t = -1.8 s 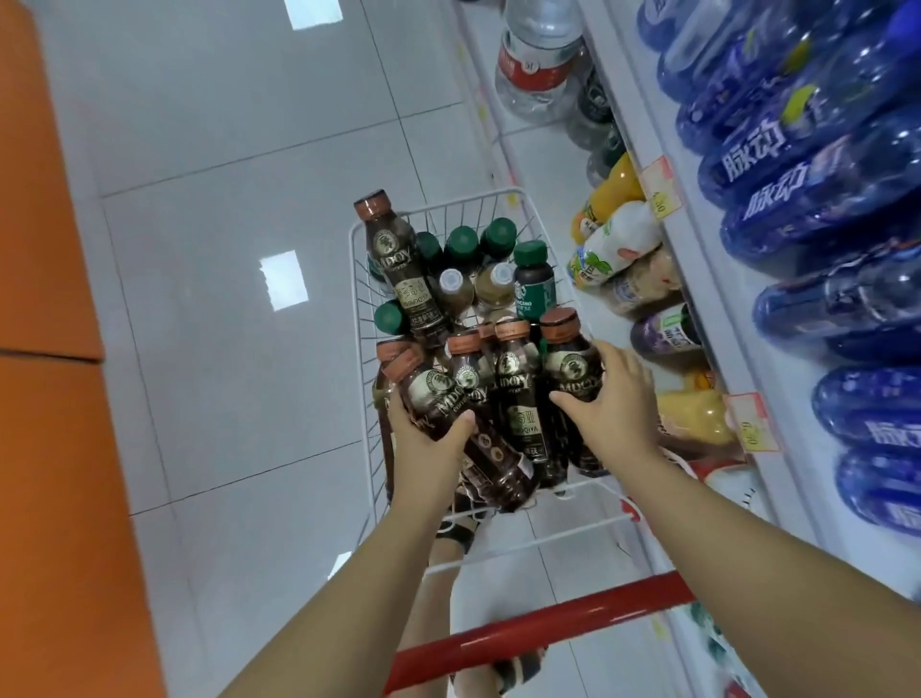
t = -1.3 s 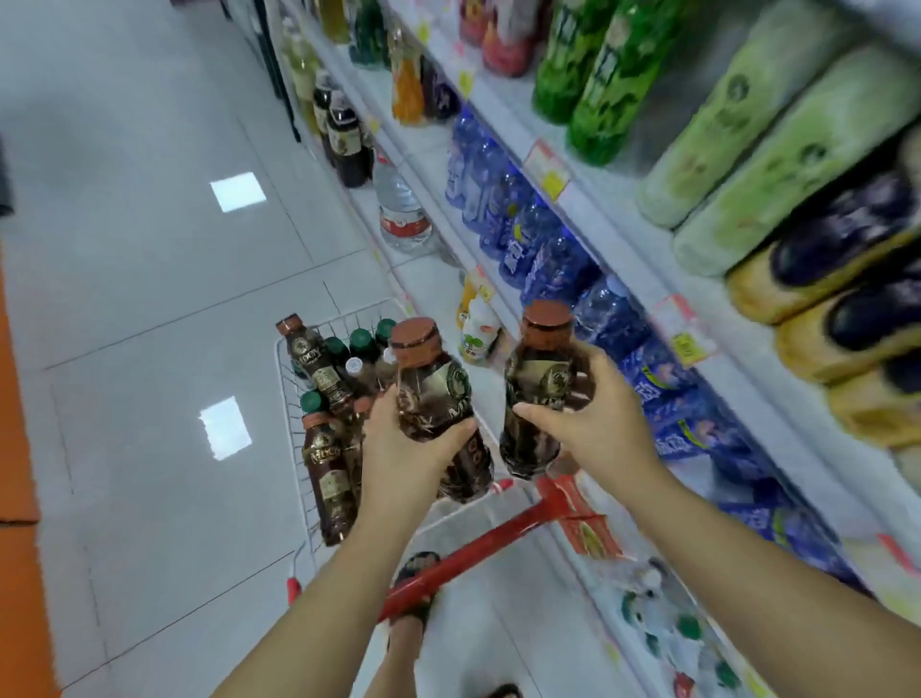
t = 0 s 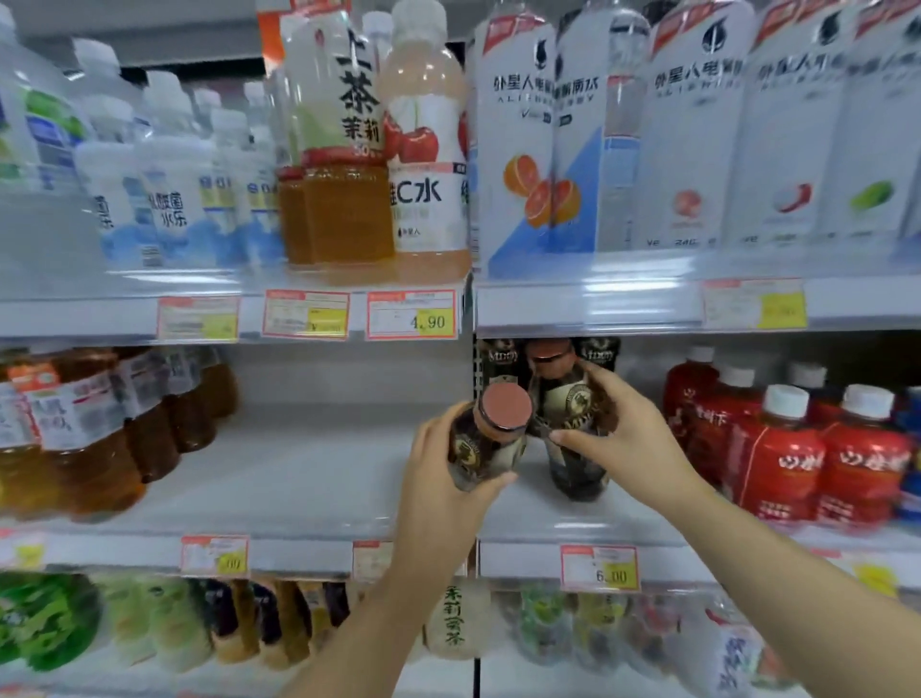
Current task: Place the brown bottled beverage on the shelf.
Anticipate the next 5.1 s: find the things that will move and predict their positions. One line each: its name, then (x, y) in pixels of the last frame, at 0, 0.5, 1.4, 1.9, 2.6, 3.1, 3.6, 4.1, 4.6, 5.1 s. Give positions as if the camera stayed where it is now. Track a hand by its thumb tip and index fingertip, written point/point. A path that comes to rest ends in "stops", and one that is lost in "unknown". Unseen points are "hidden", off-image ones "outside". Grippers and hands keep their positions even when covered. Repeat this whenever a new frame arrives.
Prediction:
brown coffee bottle: (486, 435) (515, 405) (507, 415) (499, 406) (509, 381) stops
brown coffee bottle: (568, 417) (579, 412) (580, 408) (556, 403) (561, 391) stops
brown coffee bottle: outside outside outside outside outside outside outside outside outside (63, 668)
brown coffee bottle: outside outside outside outside outside outside outside outside outside (202, 581)
left hand: (513, 472)/(479, 403) (528, 444)/(499, 375) (512, 455)/(506, 409) (515, 434)/(492, 392) (467, 454)/(463, 417) outside outside outside outside (158, 685)/(17, 678)
right hand: (550, 437)/(566, 358) (546, 430)/(577, 384) (565, 441)/(581, 403) (540, 434)/(561, 398) (503, 460)/(501, 428) outside outside outside outside (188, 676)/(215, 573)

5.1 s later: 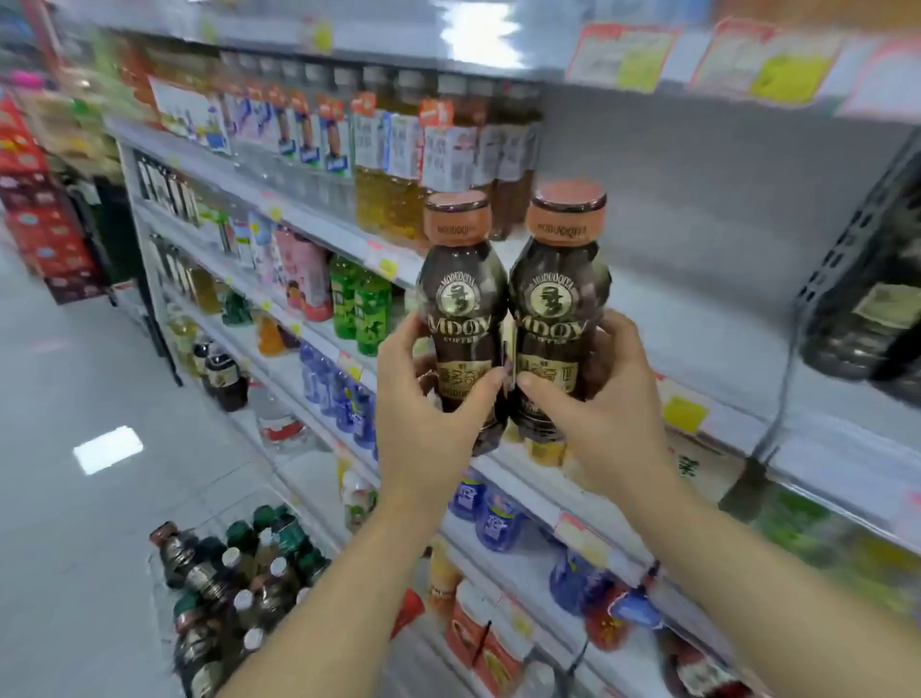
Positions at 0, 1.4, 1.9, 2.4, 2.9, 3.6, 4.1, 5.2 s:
brown coffee bottle: (463, 317) outside outside outside outside stops
brown coffee bottle: (557, 309) outside outside stops
brown coffee bottle: (197, 648) (197, 648) (197, 648) (197, 648) (197, 648) (197, 648) (197, 648) (238, 526)
brown coffee bottle: hidden hidden hidden hidden hidden (249, 568) (276, 605) (309, 510)
left hand: (504, 369)/(435, 308) outside (901, 370)/(910, 295) (906, 364)/(903, 293) (700, 402)/(714, 347) (200, 613)/(208, 598) (201, 611)/(178, 610) (253, 507)/(222, 488)
right hand: (519, 377)/(561, 311) outside outside outside (746, 417)/(731, 387) (278, 534)/(276, 527) (256, 596)/(260, 568) (303, 524)/(315, 490)

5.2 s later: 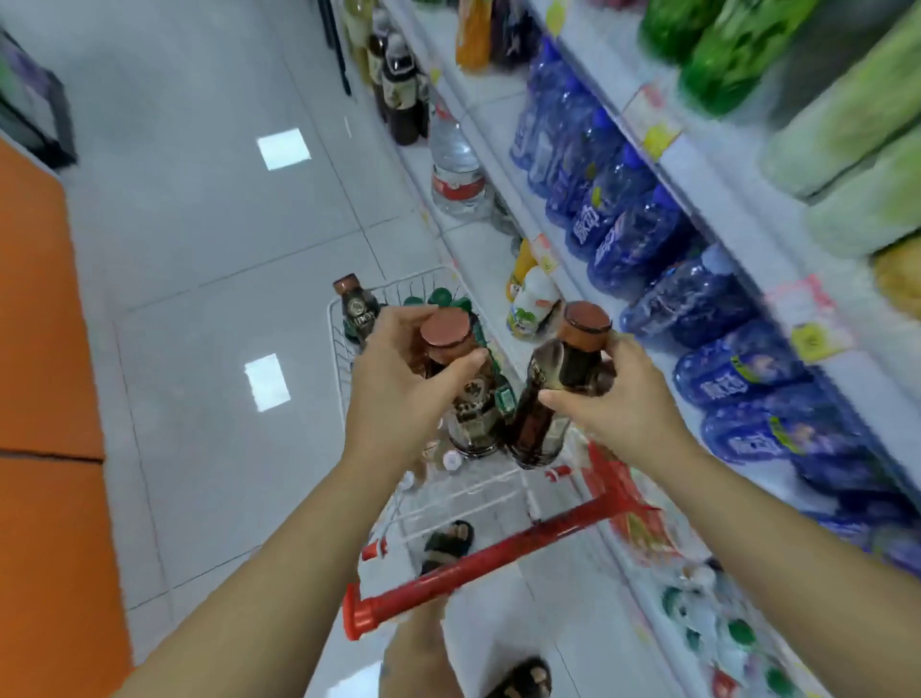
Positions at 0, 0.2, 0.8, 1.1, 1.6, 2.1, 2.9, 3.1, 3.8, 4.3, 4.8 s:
brown coffee bottle: (463, 381) (755, 461) hidden hidden hidden hidden hidden hidden hidden hidden hidden
brown coffee bottle: (558, 381) (876, 458) hidden hidden hidden hidden hidden hidden hidden hidden hidden
left hand: (486, 357)/(448, 315) (789, 396)/(768, 312) unknown
right hand: (538, 392)/(565, 347) (779, 444)/(898, 373) unknown

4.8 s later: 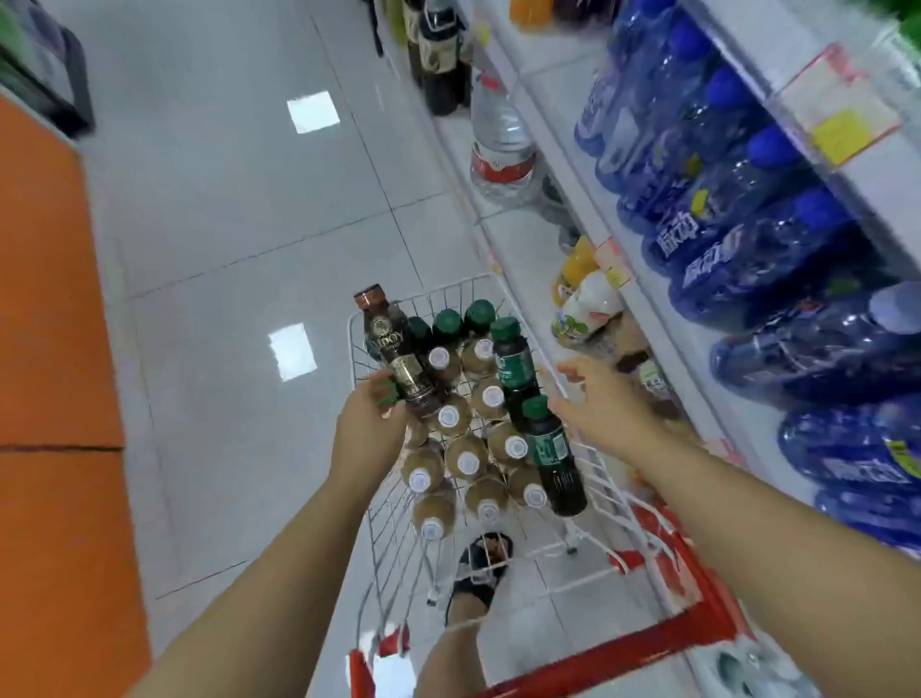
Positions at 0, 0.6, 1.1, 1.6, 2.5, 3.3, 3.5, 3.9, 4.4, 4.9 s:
brown coffee bottle: (399, 350) (395, 342) (858, 444) hidden hidden hidden hidden hidden hidden hidden
left hand: (403, 397)/(393, 372) (419, 349)/(375, 325) outside/(847, 353) unknown
right hand: (546, 396)/(553, 362) (537, 404)/(550, 362) (821, 607)/outside unknown

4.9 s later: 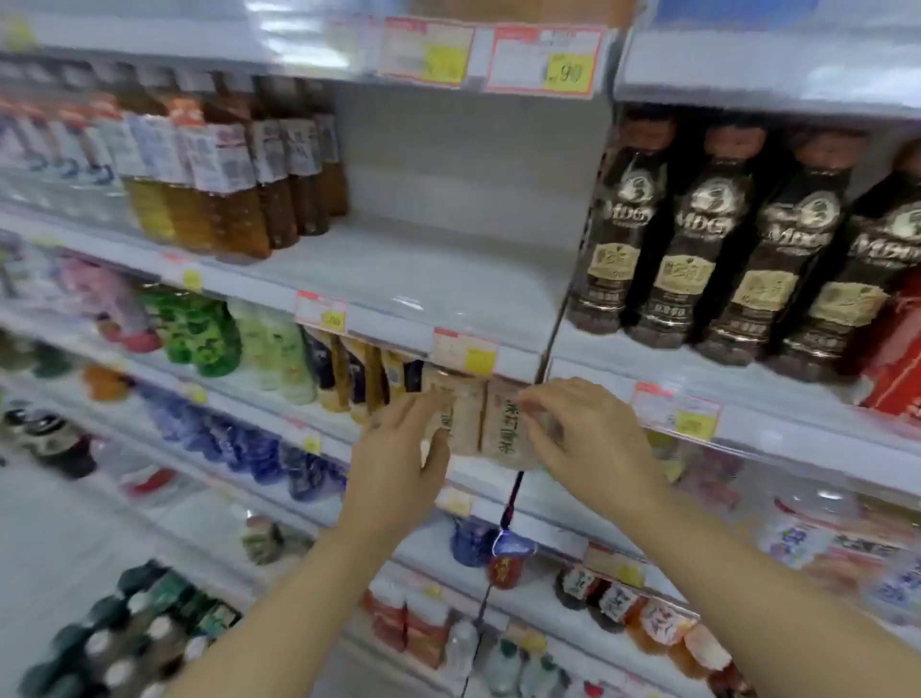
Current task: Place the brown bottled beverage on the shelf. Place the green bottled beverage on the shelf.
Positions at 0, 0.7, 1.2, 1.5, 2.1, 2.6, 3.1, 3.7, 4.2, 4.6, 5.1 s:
green-capped coffee bottle: (231, 639) (231, 639) (231, 639) (219, 637) (75, 648) (56, 675) (66, 632) (68, 306) (362, 201) (419, 210) (429, 219)
green-capped coffee bottle: hidden (161, 594) (161, 594) (161, 594) (161, 594) (161, 601) (143, 586) (109, 310) (405, 200) (482, 226) (510, 233)
left hand: (441, 430)/(452, 396) (104, 676)/(118, 650) (98, 696)/(107, 684) (139, 679)/(141, 663) (98, 633)/(54, 624) (80, 661)/(35, 659) (91, 625)/(49, 618) (96, 325)/(66, 280) (380, 246)/(342, 156) (433, 248)/(411, 178) (450, 229)/(427, 182)
right hand: (528, 422)/(513, 407) (212, 581)/(208, 577) (179, 616)/(164, 599) (171, 634)/(170, 612) (94, 580)/(112, 550) (143, 613)/(144, 563) (141, 602)/(140, 561) (115, 336)/(113, 266) (387, 234)/(387, 117) (465, 204)/(495, 136) (470, 247)/(509, 228)

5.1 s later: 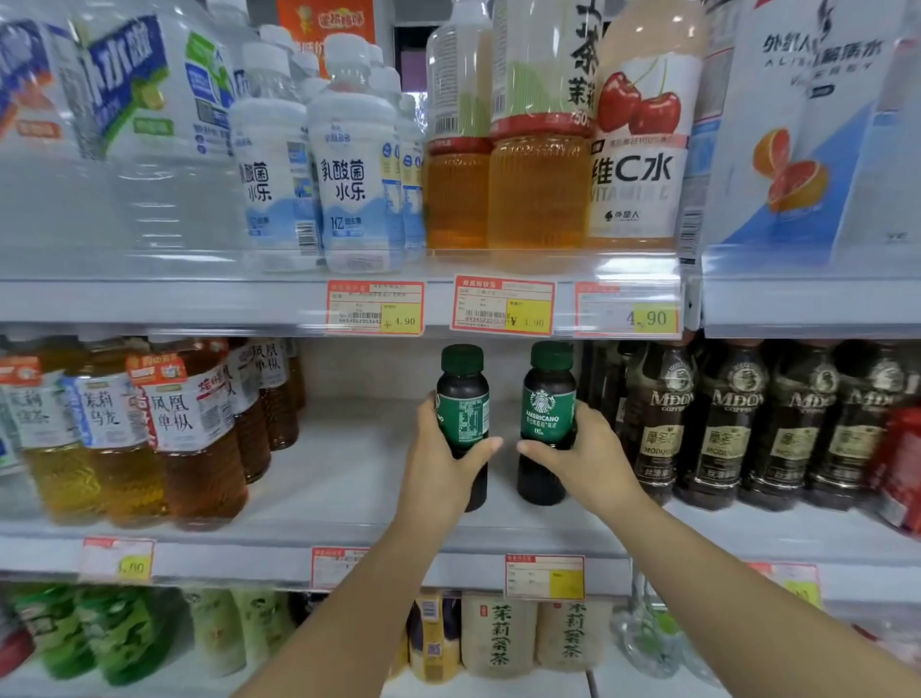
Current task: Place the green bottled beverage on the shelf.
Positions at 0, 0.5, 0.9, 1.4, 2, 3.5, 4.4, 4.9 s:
green-capped coffee bottle: (463, 425) (467, 425) (481, 406) (507, 394) (511, 390) hidden hidden hidden
green-capped coffee bottle: (547, 422) (548, 397) (549, 397) (551, 395) (555, 385) hidden hidden hidden
left hand: (499, 437)/(455, 388) (482, 471)/(467, 415) (507, 452)/(477, 411) (511, 431)/(488, 390) (493, 445)/(484, 392) outside outside outside
right hand: (514, 445)/(540, 414) (534, 410)/(559, 382) (542, 439)/(573, 401) (539, 431)/(561, 402) (515, 458)/(526, 405) outside outside outside

